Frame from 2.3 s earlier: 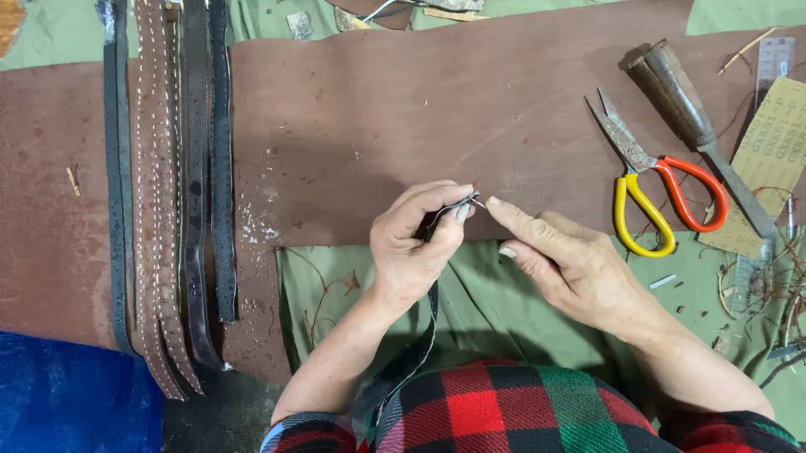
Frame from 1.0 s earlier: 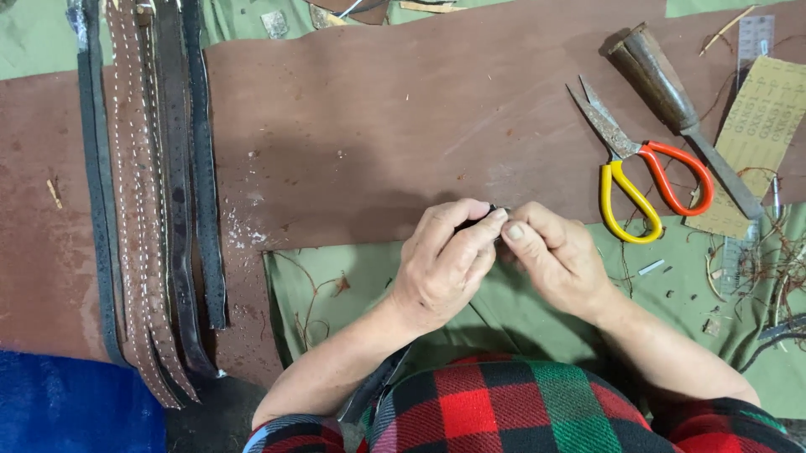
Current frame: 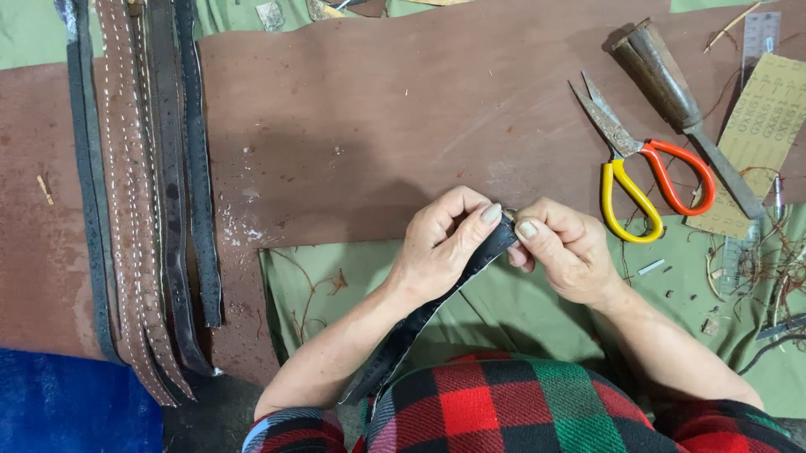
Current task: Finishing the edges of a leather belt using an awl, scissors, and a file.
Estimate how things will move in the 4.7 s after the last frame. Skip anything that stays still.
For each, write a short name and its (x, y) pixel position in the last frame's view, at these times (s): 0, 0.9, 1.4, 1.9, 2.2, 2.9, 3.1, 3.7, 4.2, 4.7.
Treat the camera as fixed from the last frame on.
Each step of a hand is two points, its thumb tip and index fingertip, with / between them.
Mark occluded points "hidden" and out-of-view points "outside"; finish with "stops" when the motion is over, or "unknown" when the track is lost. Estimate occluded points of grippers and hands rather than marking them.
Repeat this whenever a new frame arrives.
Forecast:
black leather belt strip: (422, 315) (447, 307) (457, 308) (454, 302) (453, 302) (449, 311) (449, 315) (452, 312) (427, 320) (404, 339)
wooden-handled awl: (510, 215) (464, 171) stops
reddish-brown thread: hidden hidden (501, 207) (490, 230) (482, 246) (491, 239) (495, 246) (497, 226) hidden hidden
left hand: (497, 211)/(496, 222) (477, 179)/(474, 202) (483, 190)/(483, 200) (468, 190)/(473, 193) (462, 188)/(479, 187) (465, 197)/(496, 210) (471, 200)/(500, 234) (479, 216)/(500, 226) (478, 230)/(483, 226) (463, 228)/(466, 222)
right hand: (520, 224)/(514, 249) (491, 212)/(488, 180) (497, 223)/(499, 199) (503, 250)/(500, 247) (477, 270)/(473, 269) (522, 215)/(524, 218) (520, 213)/(524, 214) (514, 211)/(515, 215) (509, 206)/(509, 208) (499, 177)/(493, 171)

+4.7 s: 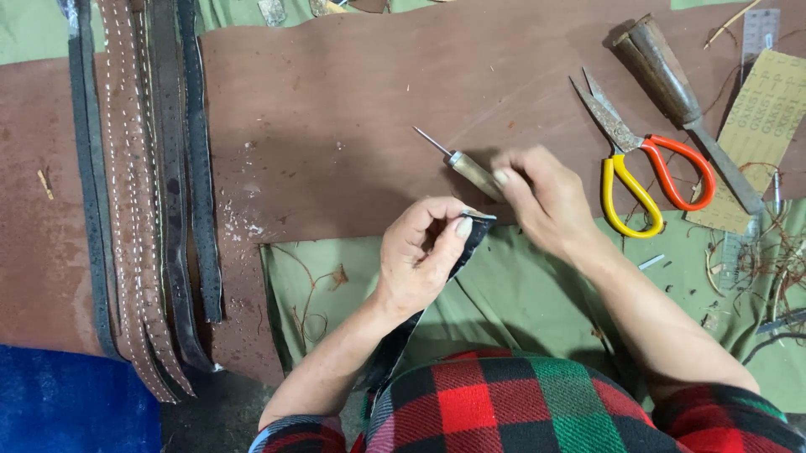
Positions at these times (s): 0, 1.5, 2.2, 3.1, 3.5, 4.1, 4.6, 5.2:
black leather belt strip: (405, 330) (391, 332) (389, 332) (387, 322) (389, 325) (388, 328) (393, 336) (407, 317)
wooden-handled awl: (465, 165) (470, 210) (472, 212) hidden hidden hidden hidden hidden
reddish-brown thread: hidden (423, 181) (422, 180) (451, 174) (474, 169) (464, 182) (461, 195) (470, 183)
left hand: (465, 220)/(467, 214) (443, 203)/(445, 195) (444, 202)/(446, 194) (464, 206)/(478, 202) (492, 216)/(498, 209) (494, 232)/(503, 227) (493, 226)/(503, 233) (502, 209)/(514, 219)
right hand: (500, 170)/(494, 165) (494, 247)/(473, 209) (490, 242)/(469, 205) (480, 211)/(476, 193) (532, 185)/(500, 206) (498, 193)/(512, 231) (498, 198)/(511, 234) (510, 187)/(524, 221)

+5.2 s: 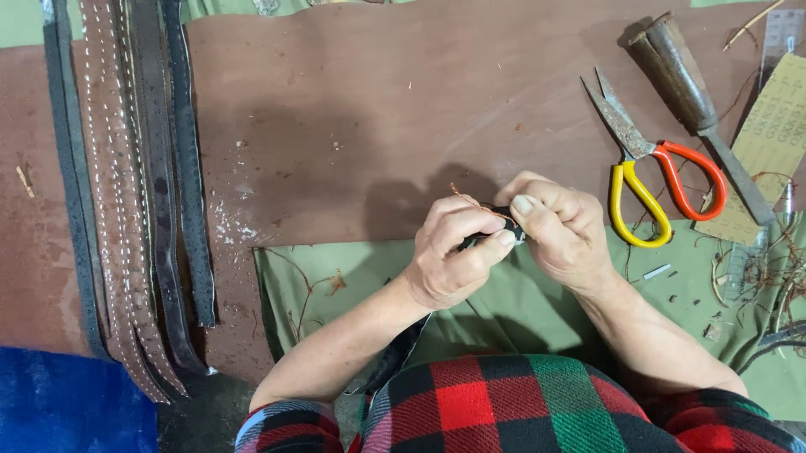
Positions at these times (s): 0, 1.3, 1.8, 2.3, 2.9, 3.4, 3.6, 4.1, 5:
black leather belt strip: (403, 342) (399, 350) (392, 357) (410, 291) (404, 279) (421, 264) (416, 270) (419, 273) (428, 267)
reddish-brown thread: (471, 200) (485, 201) (488, 224) (491, 245) (478, 239) (478, 233) (480, 229) (482, 226) (488, 226)
left hand: (505, 229)/(518, 241) (503, 237)/(518, 242) (511, 240)/(516, 242) (488, 252)/(522, 285) (495, 252)/(503, 260) (500, 247)/(505, 261) (497, 242)/(503, 259) (487, 236)/(506, 260) (489, 239)/(507, 242)
right hand: (513, 203)/(526, 238) (517, 207)/(534, 240) (520, 201)/(533, 239) (517, 221)/(528, 261) (510, 222)/(519, 259) (512, 214)/(522, 252) (526, 208)/(521, 248) (511, 210)/(521, 254) (524, 208)/(527, 253)

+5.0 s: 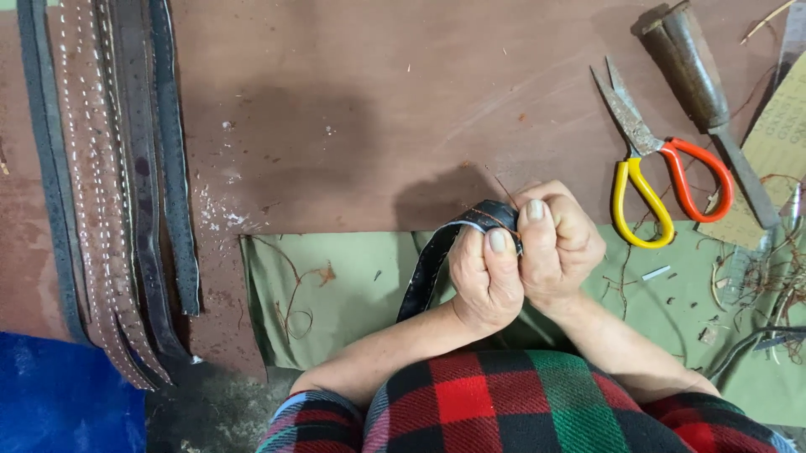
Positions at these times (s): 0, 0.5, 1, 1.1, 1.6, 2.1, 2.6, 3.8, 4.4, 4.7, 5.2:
black leather belt strip: (428, 258) (421, 247) (423, 241) (421, 240) (424, 240) (431, 233) (389, 288) (360, 352) (356, 349) (354, 344) (394, 314)
wooden-handled awl: hidden hidden hidden hidden hidden hidden (499, 206) (501, 261) (510, 240) (490, 234) (504, 252)
reddish-brown thread: (492, 216) (483, 176) (493, 176) (495, 179) (495, 173) (501, 172) (445, 141) hidden hidden hidden hidden
left hand: (494, 230)/(512, 234) (486, 196)/(500, 207) (498, 189)/(512, 206) (500, 191)/(514, 208) (505, 189)/(519, 204) (519, 184)/(526, 198) (421, 170)/(420, 191) (432, 212)/(441, 217) (430, 203)/(439, 209) (417, 200)/(429, 203) (425, 206)/(421, 186)
right hand: (532, 199)/(532, 246) (534, 155)/(536, 204) (543, 152)/(540, 205) (557, 158)/(533, 201) (538, 170)/(533, 203) (540, 168)/(536, 201) (511, 219)/(489, 193) (520, 266)/(500, 278) (503, 256)/(513, 220) (487, 250)/(485, 227) (525, 258)/(488, 237)

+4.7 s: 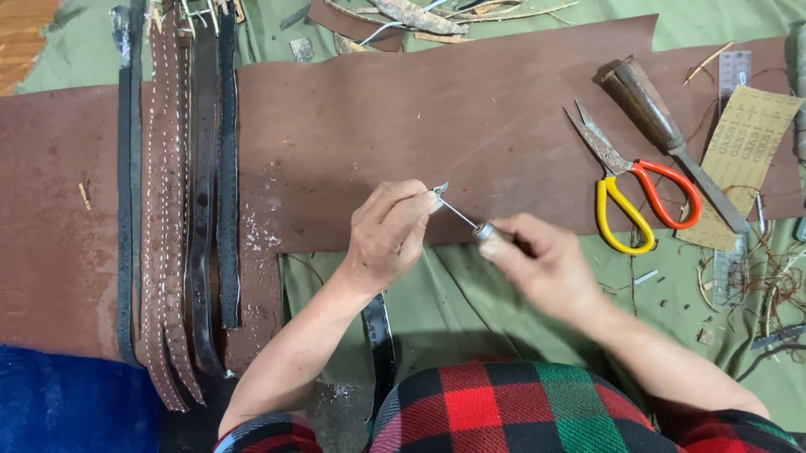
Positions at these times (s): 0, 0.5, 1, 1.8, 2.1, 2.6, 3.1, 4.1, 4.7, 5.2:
black leather belt strip: (377, 317) (409, 285) (387, 308) (367, 318) (366, 324) (367, 325) (358, 346) (358, 362) (357, 353) (362, 358)
wooden-handled awl: (487, 235) (496, 239) (514, 261) (517, 256) (518, 284) (505, 286) (514, 282) (515, 294) (517, 283) (508, 289)
left hand: (425, 201)/(435, 202) (431, 197)/(428, 185) (457, 217)/(469, 224) (446, 246)/(448, 229) (452, 261)/(453, 249) (446, 261)/(444, 247) (461, 278)/(462, 243) (458, 260)/(461, 260) (457, 272)/(460, 257) (490, 282)/(494, 265)
right hand: (486, 248)/(484, 229) (513, 243)/(483, 227) (533, 256)/(499, 248) (520, 273)/(513, 243) (532, 274)/(501, 280) (516, 274)/(488, 280) (532, 277)/(500, 275) (526, 271)/(492, 303) (520, 301)/(512, 268) (522, 286)/(497, 292)

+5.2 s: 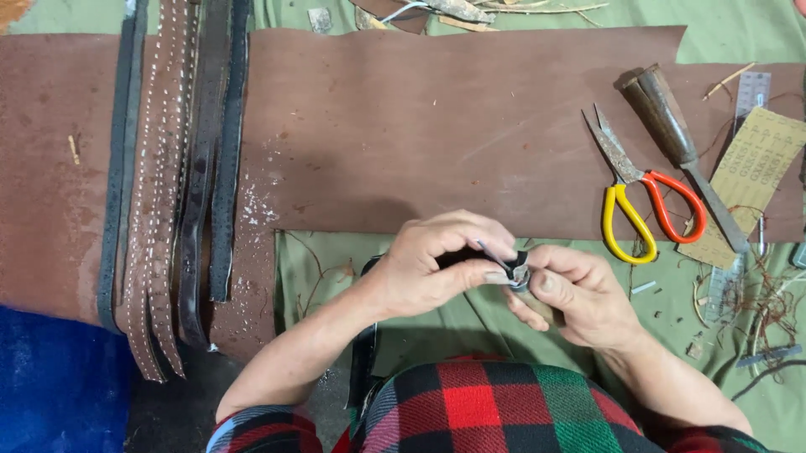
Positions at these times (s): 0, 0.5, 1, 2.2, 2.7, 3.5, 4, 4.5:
black leather belt strip: (365, 337) (371, 329) (369, 342) (386, 307) (392, 302) (382, 313) (377, 263) (371, 315)
wooden-handled awl: (519, 279) (527, 278) (511, 262) (510, 239) (512, 238) (510, 237) (504, 218) (519, 231)
reddish-brown thread: hidden (511, 243) (495, 235) hidden hidden hidden (476, 216) (491, 226)
left hand: (505, 270)/(510, 253) (491, 259)/(488, 249) (482, 240)/(477, 236) (490, 237)/(507, 202) (492, 237)/(506, 203) (492, 238)/(507, 203) (491, 232)/(483, 175) (465, 201)/(476, 170)
right hand: (535, 277)/(507, 282) (542, 264)/(506, 248) (531, 252)/(496, 239) outside outside outside (493, 251)/(497, 187) (510, 251)/(490, 220)

